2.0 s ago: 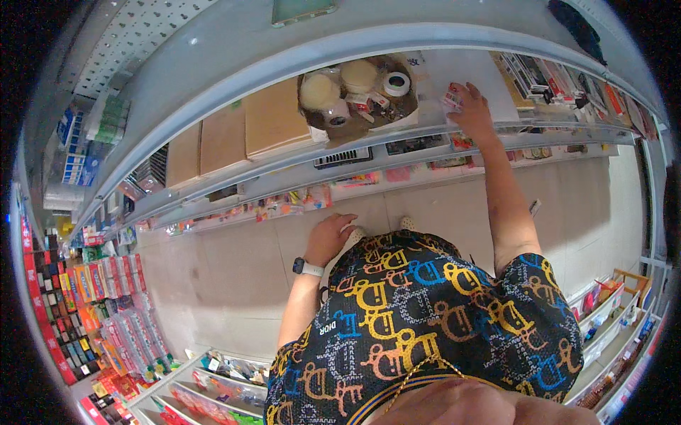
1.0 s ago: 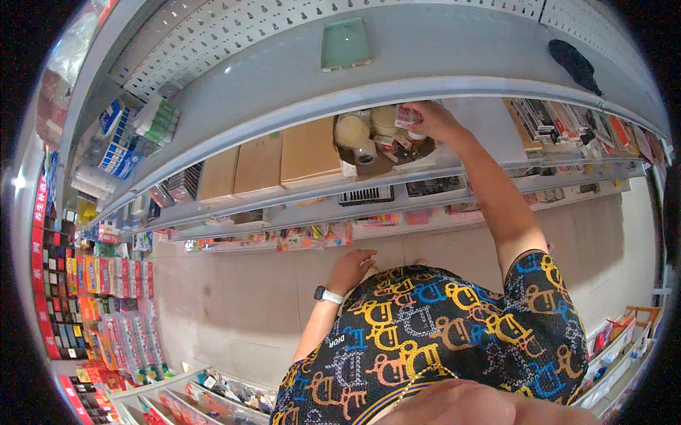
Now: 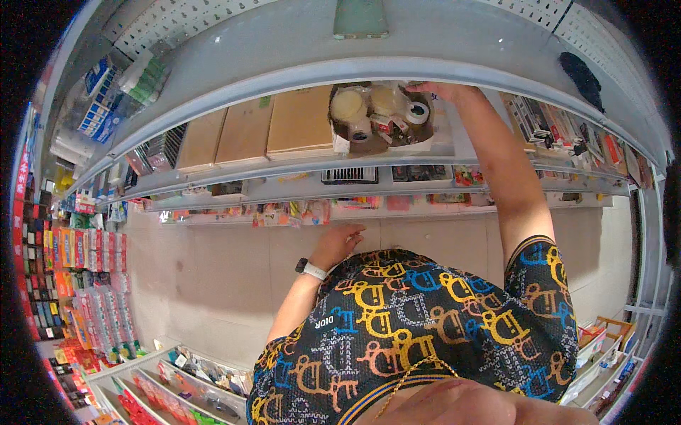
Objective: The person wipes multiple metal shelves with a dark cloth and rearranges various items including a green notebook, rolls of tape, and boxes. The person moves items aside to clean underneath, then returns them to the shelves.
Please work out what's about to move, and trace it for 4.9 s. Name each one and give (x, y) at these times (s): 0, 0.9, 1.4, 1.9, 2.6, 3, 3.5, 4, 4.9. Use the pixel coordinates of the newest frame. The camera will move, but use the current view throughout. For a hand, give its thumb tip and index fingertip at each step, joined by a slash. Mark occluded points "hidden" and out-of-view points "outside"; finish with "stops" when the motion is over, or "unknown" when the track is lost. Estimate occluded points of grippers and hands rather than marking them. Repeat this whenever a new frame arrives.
mint green phone: (360, 17) (360, 17) (360, 17) (301, 17) (210, 230) (217, 240) (253, 207) (248, 177) (240, 142)
dark blue cloth: (582, 79) (582, 79) (562, 76) (555, 49) outside (216, 10) outside (551, 44) (508, 29)
left hand: (361, 239)/(363, 228) (364, 237)/(367, 228) (323, 50)/(333, 30) (246, 74)/(242, 67) (208, 277)/(206, 264) (216, 283)/(216, 269) (235, 250)/(237, 235) (232, 220)/(236, 208) (221, 169)/(224, 164)
right hand: (412, 55)/(403, 56) (417, 143)/(412, 123) (560, 78)/(557, 58) (553, 43)/(553, 33) outside (223, 9)/(212, 4) outside (556, 43)/(555, 34) (515, 34)/(505, 16)

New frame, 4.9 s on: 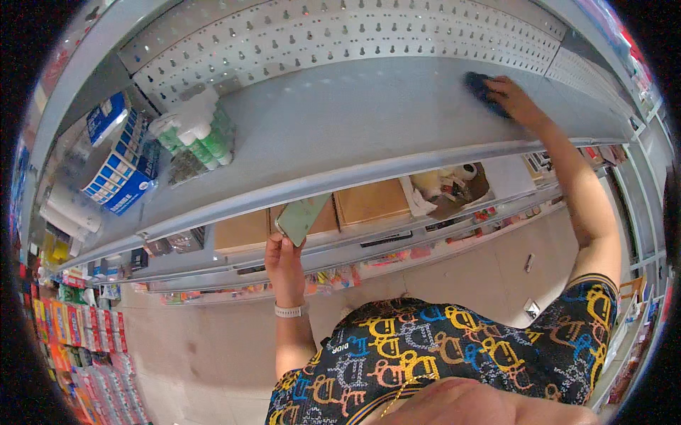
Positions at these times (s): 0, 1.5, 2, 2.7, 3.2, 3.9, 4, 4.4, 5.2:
mint green phone: (303, 214) (365, 197) (371, 196) (367, 197) (371, 180) (363, 206) (363, 206) (363, 206) (346, 194)
dark blue cloth: (485, 92) (522, 123) (571, 122) (566, 119) (519, 118) (231, 202) (213, 281) (315, 285) (418, 276)
left hand: (285, 240)/(285, 235) (322, 213)/(320, 207) (333, 223)/(331, 219) (327, 225)/(324, 222) (338, 210)/(336, 207) (352, 259)/(351, 250) (354, 275)/(352, 268) (336, 306)/(338, 303) (329, 219)/(326, 215)
right hand: (491, 95)/(483, 83) (539, 136)/(530, 127) (585, 123)/(577, 116) (570, 117)/(565, 107) (526, 121)/(514, 104) (256, 195)/(234, 190) (237, 262)/(214, 265) (320, 281)/(314, 276) (415, 256)/(413, 250)

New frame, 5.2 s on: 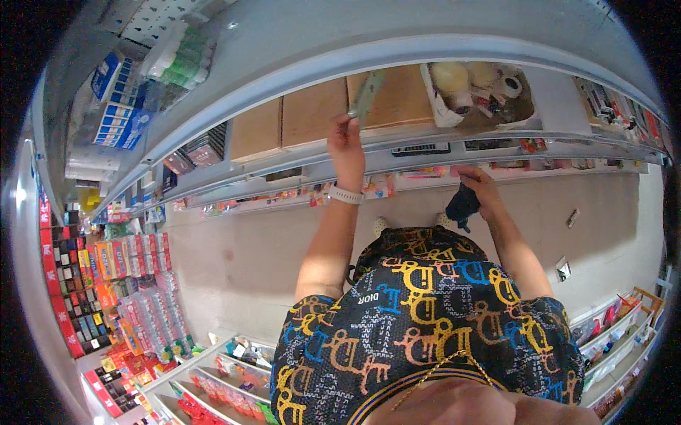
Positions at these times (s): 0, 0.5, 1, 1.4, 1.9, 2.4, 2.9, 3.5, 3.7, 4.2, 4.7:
mint green phone: (367, 96) (349, 123) (348, 115) (369, 150) (314, 176) (323, 219) (278, 207) (333, 124) (418, 124) (538, 154) (488, 172)
dark blue cloth: (463, 205) (441, 187) (439, 193) (414, 147) (400, 152) (404, 123) (341, 210) (403, 178) (428, 180) (454, 194) (439, 220)
left hand: (360, 125)/(357, 119) (335, 156)/(339, 151) (343, 146)/(341, 145) (417, 190)/(407, 187) (403, 183)/(392, 181) (404, 222)/(404, 217) (382, 198)/(371, 200) (353, 180)/(351, 174) (368, 184)/(372, 180) (427, 188)/(437, 186) (427, 193)/(431, 184)
right hand: (463, 180)/(462, 172) (449, 176)/(445, 164) (444, 174)/(436, 171) (418, 169)/(411, 159) (416, 162)/(404, 156) (413, 131)/(400, 134) (389, 160)/(379, 157) (415, 162)/(405, 154) (425, 173)/(426, 163) (441, 188)/(445, 170) (442, 205)/(439, 199)

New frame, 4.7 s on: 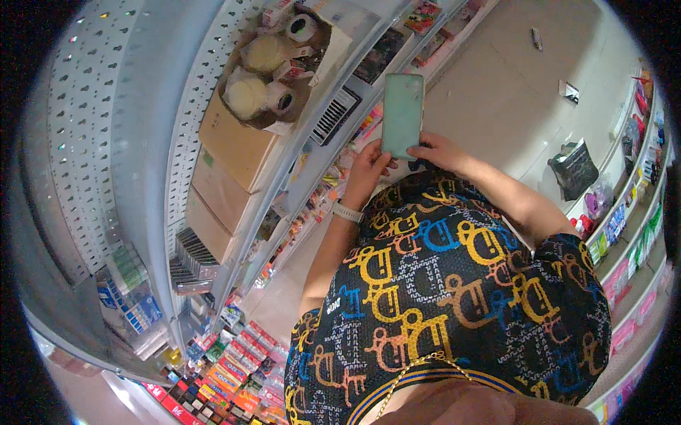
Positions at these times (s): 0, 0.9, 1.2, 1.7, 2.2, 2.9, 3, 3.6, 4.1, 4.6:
mint green phone: (402, 116) (331, 114) (322, 112) (319, 108) hidden hidden hidden hidden hidden hidden
dark blue cloth: (418, 165) (459, 169) (459, 175) (460, 189) (441, 160) (426, 88) (458, 34) hidden (149, 172) outside
left hand: (387, 154)/(385, 141) (335, 127)/(335, 127) (331, 124)/(322, 120) (329, 119)/(311, 114) (407, 166)/(402, 142) (419, 135)/(423, 99) (398, 160)/(401, 118) (188, 262)/(160, 273) (190, 244)/(151, 253) (152, 306)/(124, 323)
right hand: (409, 151)/(404, 146) (451, 172)/(449, 166) (455, 184)/(453, 176) (455, 194)/(453, 186) (443, 172)/(438, 148) (448, 96)/(444, 56) (489, 37)/outside unknown

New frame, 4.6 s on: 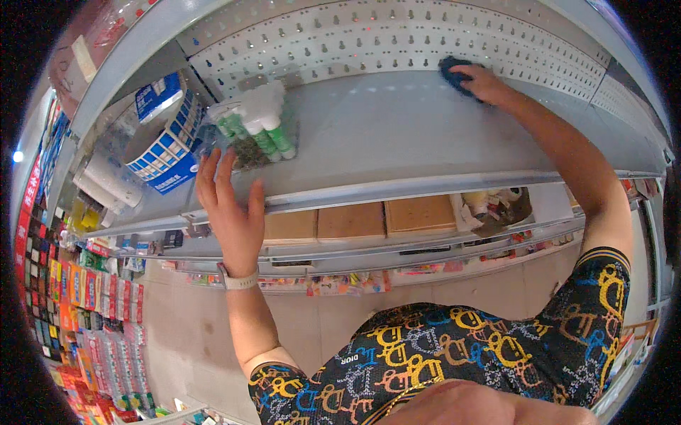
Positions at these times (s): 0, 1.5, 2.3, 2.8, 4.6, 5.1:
dark blue cloth: (460, 76) hidden (377, 88) stops
pack of green and white glue sticks: (252, 129) (266, 136) (354, 243) (375, 205) (258, 250) (258, 250)
blue and white glue box: (167, 136) (167, 136) (167, 136) (167, 136) (124, 206) (142, 292)
left hand: (254, 183)/(228, 154) (237, 163)/(210, 129) (326, 281)/(315, 272) (357, 233)/(356, 220) (115, 240)/(130, 212) (171, 324)/(177, 308)
right hand: (460, 85)/(445, 70) (293, 137)/(280, 66) (386, 269)/(372, 209) (396, 215)/(394, 180) (130, 206)/(132, 195) (186, 324)/(179, 324)

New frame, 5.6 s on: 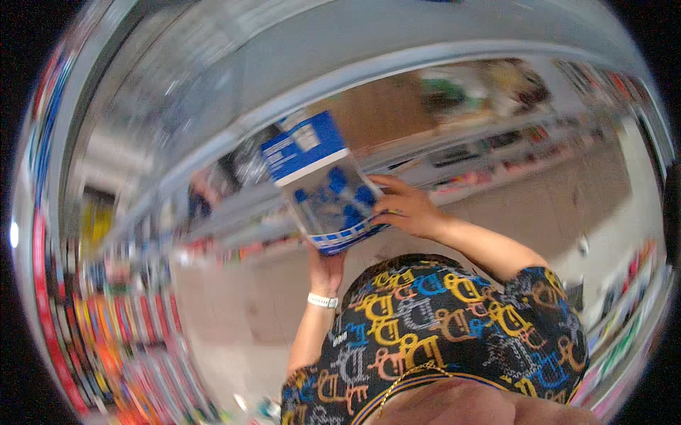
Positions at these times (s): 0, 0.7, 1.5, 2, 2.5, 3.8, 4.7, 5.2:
blue and white glue box: (322, 186) (351, 120) (413, 70) stops
stack of white tape rolls: (120, 151) (120, 151) (120, 151) (184, 51) (148, 73) (213, 235) (234, 268) (239, 242)
large clear plastic wrapper: (114, 164) (114, 164) (181, 80) (230, 48) (244, 31) (311, 28) hidden hidden
left hand: (308, 243)/(321, 229) (320, 210)/(323, 201) (213, 192)/(199, 182) (204, 61)/(148, 71) (162, 83)/(125, 90) (245, 254)/(207, 246) (268, 278)/(228, 278) (273, 261)/(233, 254)
right hand: (376, 223)/(376, 214) (380, 129)/(376, 108) (202, 69)/(196, 9) (303, 20)/(290, 9) (407, 19)/outside (375, 45)/(355, 22) (214, 102)/(175, 70) (234, 60)/(212, 70)

